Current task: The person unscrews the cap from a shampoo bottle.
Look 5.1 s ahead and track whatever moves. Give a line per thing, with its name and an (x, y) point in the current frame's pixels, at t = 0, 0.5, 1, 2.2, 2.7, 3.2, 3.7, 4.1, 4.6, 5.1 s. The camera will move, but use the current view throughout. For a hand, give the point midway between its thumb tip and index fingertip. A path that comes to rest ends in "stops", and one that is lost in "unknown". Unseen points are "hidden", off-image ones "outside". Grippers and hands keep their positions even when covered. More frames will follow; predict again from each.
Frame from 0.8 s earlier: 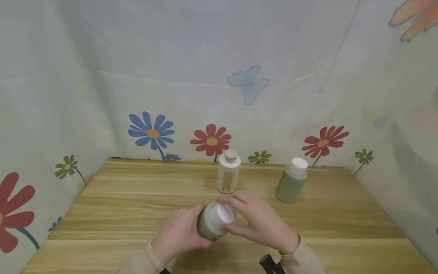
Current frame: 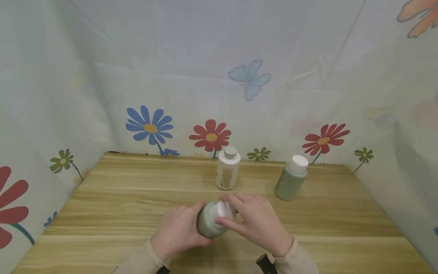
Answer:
white screw cap: (222, 212) (221, 218) (222, 213) (223, 212) (222, 217) (224, 213) (222, 216) (221, 218) (224, 216) (225, 223)
right hand: (214, 208) (216, 216) (214, 208) (215, 208) (217, 216) (215, 208) (216, 214) (212, 215) (216, 214) (221, 221)

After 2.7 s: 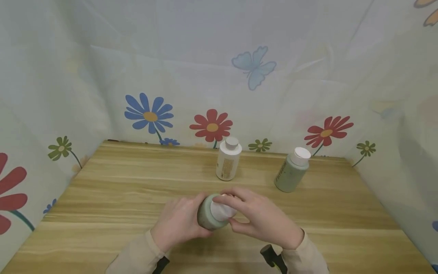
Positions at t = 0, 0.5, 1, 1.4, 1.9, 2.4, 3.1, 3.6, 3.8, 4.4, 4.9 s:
green shampoo bottle: (209, 214) (209, 213) (209, 215) (209, 215) (209, 215) (209, 216) (209, 218) (208, 220) (208, 221) (202, 211) (152, 179)
white screw cap: (223, 209) (224, 205) (223, 208) (222, 210) (225, 209) (225, 215) (224, 214) (223, 220) (223, 222) (230, 206) (207, 196)
left hand: (208, 214) (207, 213) (208, 214) (208, 215) (208, 215) (208, 217) (209, 219) (209, 220) (209, 220) (202, 210) (156, 177)
right hand: (218, 208) (215, 200) (216, 206) (213, 208) (217, 206) (221, 213) (213, 212) (218, 217) (220, 216) (219, 204) (201, 192)

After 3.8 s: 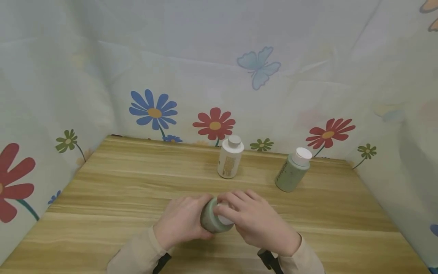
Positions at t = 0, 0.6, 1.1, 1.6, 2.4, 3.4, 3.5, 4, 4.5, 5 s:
green shampoo bottle: (209, 217) (204, 207) (155, 174) (133, 164) (130, 168) (133, 173) stops
white screw cap: (225, 218) (232, 202) (210, 192) (175, 177) (159, 182) stops
left hand: (211, 216) (203, 206) (160, 173) (136, 158) (133, 162) (126, 157) (125, 155) (135, 142) (201, 153) (223, 156)
right hand: (221, 212) (221, 201) (203, 189) (170, 175) (155, 179) (162, 172) (165, 168) (210, 143) (228, 141) (226, 141)

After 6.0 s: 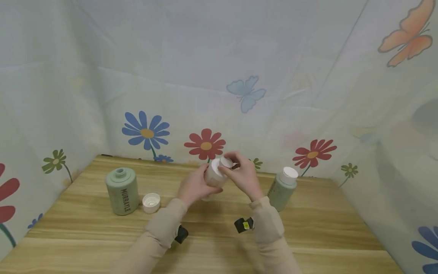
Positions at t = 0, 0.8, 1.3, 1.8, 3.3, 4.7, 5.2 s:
white shampoo bottle: (215, 178) (205, 218) (206, 224) stops
small grey screw cap: (225, 164) (224, 202) (224, 212) (221, 216) (222, 213) (224, 213) (224, 217)
left hand: (214, 177) (204, 216) (203, 223) stops
right hand: (217, 162) (213, 202) (214, 211) (214, 217) (211, 213) (214, 213) (217, 218)

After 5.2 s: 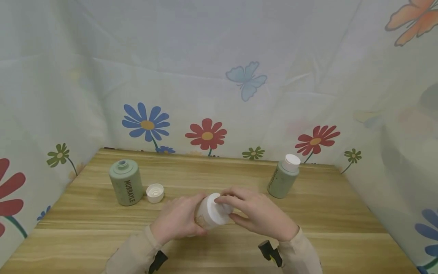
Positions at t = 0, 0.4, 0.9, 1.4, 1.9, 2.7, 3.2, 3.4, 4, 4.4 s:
white shampoo bottle: (208, 213) (208, 213) (209, 215) (209, 214) (209, 215) (208, 216) (209, 216) (209, 216) (208, 201) (206, 194)
small grey screw cap: (225, 206) (226, 205) (227, 208) (226, 206) (227, 207) (226, 208) (226, 211) (227, 211) (241, 185) (237, 189)
left hand: (205, 214) (205, 214) (206, 216) (205, 215) (205, 216) (205, 216) (206, 216) (206, 217) (207, 198) (205, 191)
right hand: (219, 207) (216, 202) (218, 207) (217, 201) (219, 207) (216, 206) (220, 212) (223, 211) (235, 185) (230, 187)

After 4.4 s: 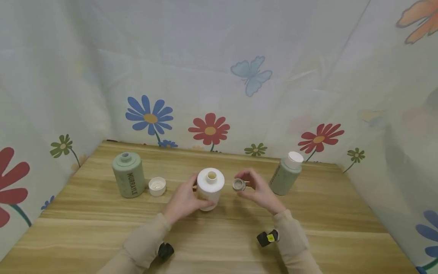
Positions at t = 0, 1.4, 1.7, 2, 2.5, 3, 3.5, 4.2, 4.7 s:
small grey screw cap: (239, 185) (233, 200) (232, 201) (232, 203) (232, 203) (232, 203) (232, 203) (232, 203) hidden
green shampoo bottle with white cap: (286, 174) (286, 174) (286, 174) (286, 174) (286, 174) (286, 174) (288, 175) (286, 180) (282, 191)
left hand: (207, 187) (205, 183) (205, 180) (203, 179) (230, 168) (270, 173) (276, 172) (280, 177) (277, 186)
right hand: (232, 184) (226, 198) (225, 198) (227, 197) (274, 170) (295, 155) (286, 154) (280, 162) (278, 167)

